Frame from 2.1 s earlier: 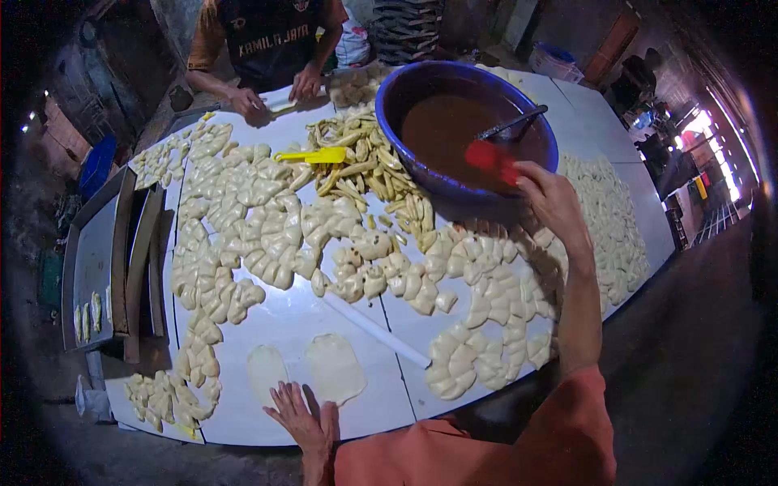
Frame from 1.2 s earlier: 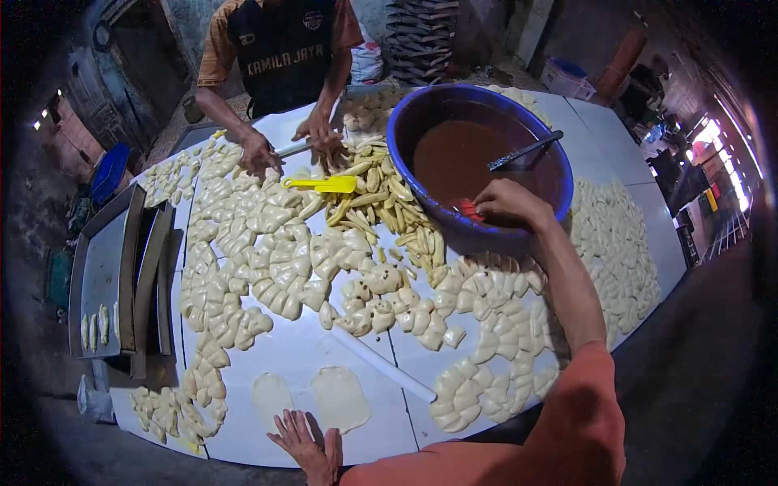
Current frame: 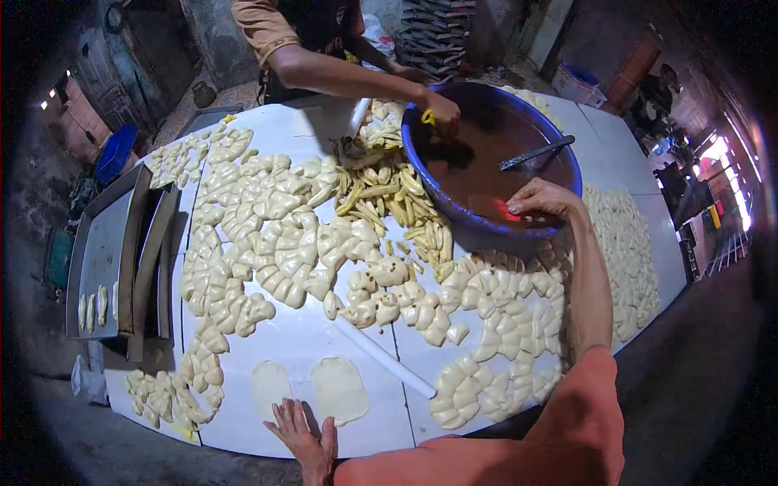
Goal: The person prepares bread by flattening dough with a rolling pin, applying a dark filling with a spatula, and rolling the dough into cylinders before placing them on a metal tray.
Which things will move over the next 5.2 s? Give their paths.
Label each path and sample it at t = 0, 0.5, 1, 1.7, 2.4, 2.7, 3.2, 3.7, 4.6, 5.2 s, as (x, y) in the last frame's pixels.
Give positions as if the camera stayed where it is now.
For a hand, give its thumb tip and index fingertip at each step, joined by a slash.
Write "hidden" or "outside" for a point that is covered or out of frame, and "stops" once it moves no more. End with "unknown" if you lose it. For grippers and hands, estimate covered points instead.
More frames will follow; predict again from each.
red spatula: (504, 209) (489, 235) (357, 400) (352, 397) (362, 396) (366, 394) (520, 232) (527, 231) (494, 289) (494, 289)
chocolate-spotted dough lump: (389, 272) (389, 272) (389, 272) (389, 272) (389, 272) (389, 272) (389, 272) (389, 272) (389, 272) (428, 254)
left hand: (328, 422)/(294, 404) (334, 421)/(299, 402) (340, 416)/(302, 395) (345, 416)/(310, 393) (346, 417)/(312, 394) (343, 417)/(312, 394) (339, 418)/(306, 394) (337, 418)/(305, 396) (334, 420)/(308, 400) (382, 310)/(370, 285)
right hand: (508, 209)/(508, 213) (500, 230)/(499, 229) (385, 400)/(383, 388) (391, 399)/(391, 391) (391, 399)/(393, 388) (394, 395)/(399, 385) (531, 246)/(536, 227) (546, 247)/(550, 237) (397, 276)/(400, 251) (446, 252)/(449, 248)

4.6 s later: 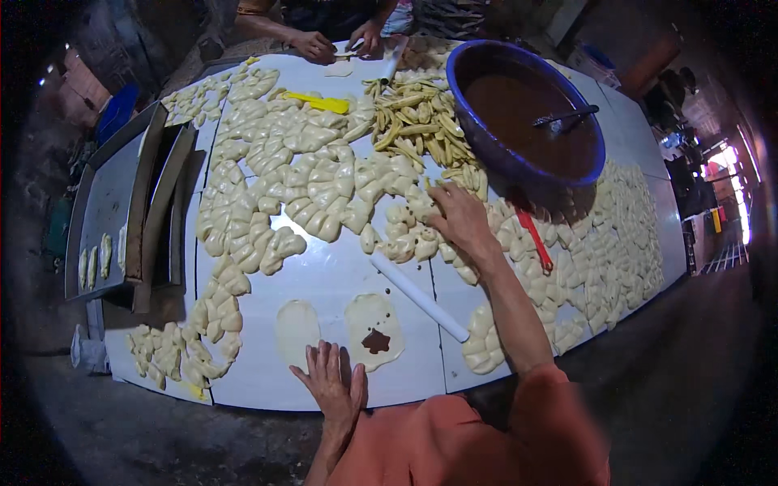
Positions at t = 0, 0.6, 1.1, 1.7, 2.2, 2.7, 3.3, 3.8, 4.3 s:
white rolling pin: (421, 298) (421, 298) (421, 298) (421, 298) (400, 283) (514, 258) (518, 271) stops
chocolate-spotted dough lump: (424, 207) (469, 191) (345, 264) (207, 278) (193, 276) stops
small spotted dough lump: hidden hidden hidden hidden (427, 245) (427, 245) (414, 243) (458, 323) (449, 334)
left hand: (358, 368)/(332, 346) (419, 247)/(407, 221) (345, 273)/(337, 255) (208, 280)/(203, 268) (198, 277)/(174, 264) (366, 275)/(351, 245) (402, 251)/(401, 241) (403, 249)/(401, 233) (394, 260)/(379, 240)
right hand: (431, 215)/(435, 191) (482, 193)/(485, 190) (365, 265)/(359, 244) (216, 275)/(215, 262) (400, 296)/(410, 267) (505, 275)/(517, 256) (421, 249)/(416, 232) (453, 329)/(455, 313) (407, 226)/(418, 212)

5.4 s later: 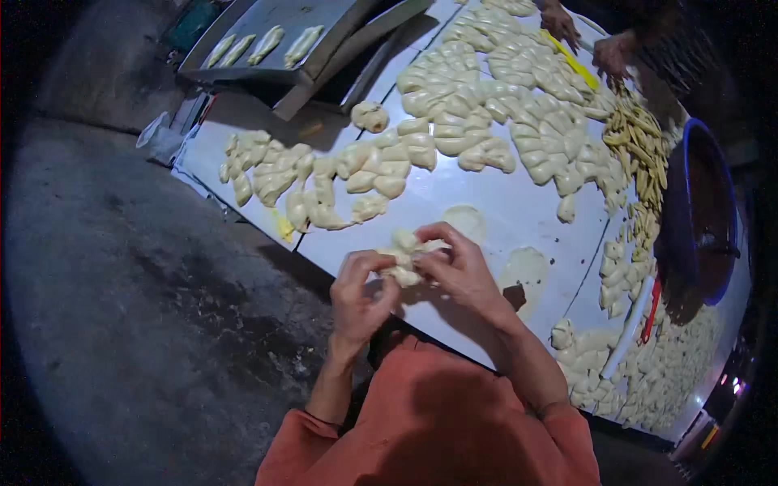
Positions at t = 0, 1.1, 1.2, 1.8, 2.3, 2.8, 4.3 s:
cluster of spotted dough pieces: (407, 258) hidden hidden (360, 243) stops
small dough piece: hidden (600, 275) (598, 279) (589, 302) stops
clump of pale dough pieces: (615, 273) (615, 273) (615, 273) (609, 269) (610, 291) (608, 294) (615, 286)
left hand: (387, 277)/(390, 259) (406, 229)/(409, 207) (432, 236)/(437, 212) (606, 256)/(606, 240) (602, 279)/(609, 267) (600, 280)/(607, 270) (489, 267)/(492, 249)
right hand: (417, 259)/(413, 242) (589, 275)/(596, 267) (578, 305)/(590, 294) (614, 263)/(618, 259) (620, 293)/(623, 285) (615, 271)/(615, 283) (543, 275)/(554, 240)

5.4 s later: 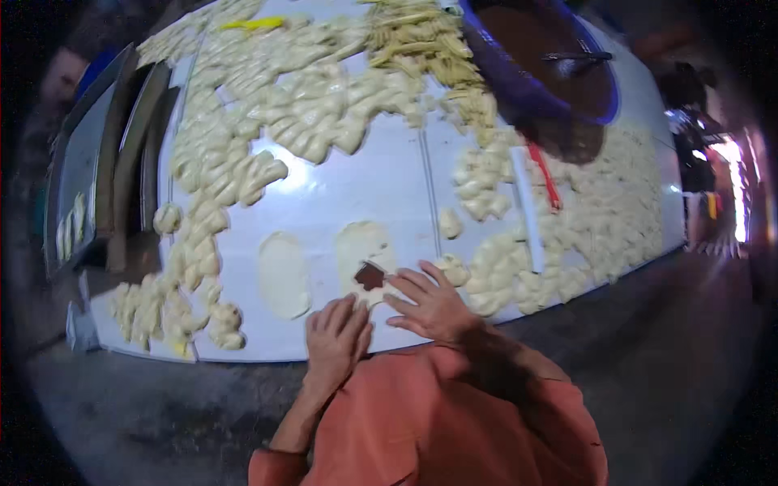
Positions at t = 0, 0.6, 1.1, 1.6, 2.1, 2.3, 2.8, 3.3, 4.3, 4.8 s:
red spatula: (540, 164) (540, 164) (545, 154) (565, 158) (554, 68) (536, 74) (553, 70) (479, 102) (219, 335) (207, 318)
left hand: (366, 328)/(365, 306) (357, 327)/(356, 310) (352, 328)/(353, 313) (351, 328)/(350, 313) (356, 320)/(357, 309) (356, 322)/(355, 310) (355, 327)/(353, 312) (328, 333)/(308, 314) (335, 330)/(317, 312) (331, 331)/(315, 313)
right hand: (395, 318)/(391, 293) (518, 155)/(519, 149) (539, 188)/(551, 180) (561, 190)/(564, 187) (558, 90)/(556, 78) (538, 98)/(534, 89) (552, 94)/(548, 96) (518, 113)/(508, 112) (351, 290)/(336, 277) (336, 284)/(333, 268)

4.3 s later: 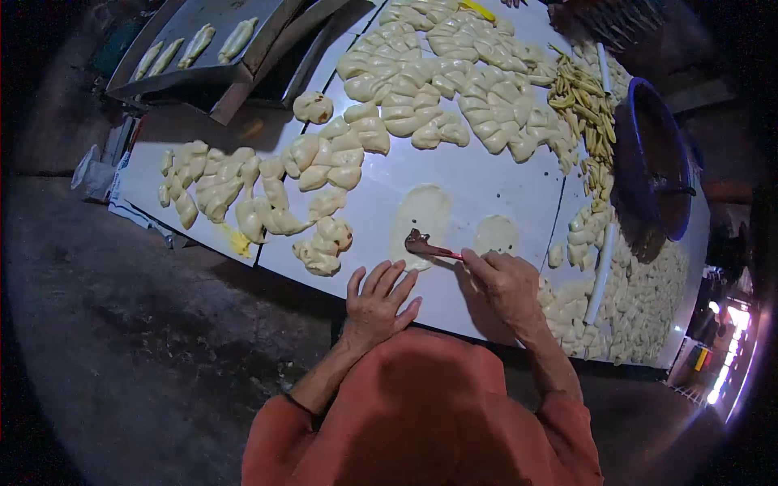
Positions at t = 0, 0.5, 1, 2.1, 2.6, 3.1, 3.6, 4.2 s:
red spatula: (433, 249) (434, 229) (596, 208) (620, 243) stops
left hand: (415, 300)/(412, 276) (411, 299)/(409, 276) (392, 297)/(393, 272) (384, 298)/(383, 273) (383, 303)/(382, 277) stops
right hand: (472, 270)/(469, 253) (466, 258)/(469, 243) (597, 239)/(594, 234) (616, 256)/(617, 258) (613, 209)/(621, 207) (591, 156)/(594, 158) (582, 177)/(585, 174) (584, 154)/(588, 150)

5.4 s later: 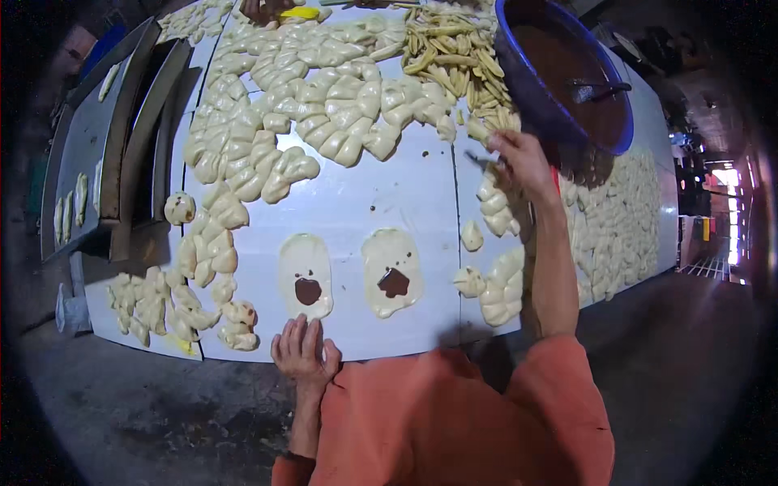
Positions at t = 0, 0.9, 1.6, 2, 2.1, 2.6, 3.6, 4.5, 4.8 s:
flattened dough sheet: (391, 272) (391, 272) (389, 267) (391, 266) (391, 266) (390, 261) (389, 256) (391, 247) (389, 244)
banana slice: (483, 137) (425, 258) (398, 285) (399, 285) (397, 285) hidden hidden hidden hidden
left hand: (325, 342)/(314, 321) (347, 332)/(336, 315) (387, 317)/(387, 309) (385, 304)/(382, 298) (387, 307)/(382, 299) (367, 287)/(369, 270) (372, 278)/(371, 262) (373, 272)/(375, 243) (379, 265)/(376, 226)
right hand: (490, 138)/(485, 142) (436, 258)/(428, 253) (413, 309)/(415, 294) (410, 306)/(413, 293) (407, 305)/(411, 292) (421, 276)/(413, 263) (414, 270)/(416, 260) (415, 251)/(416, 238) (408, 259)/(401, 225)

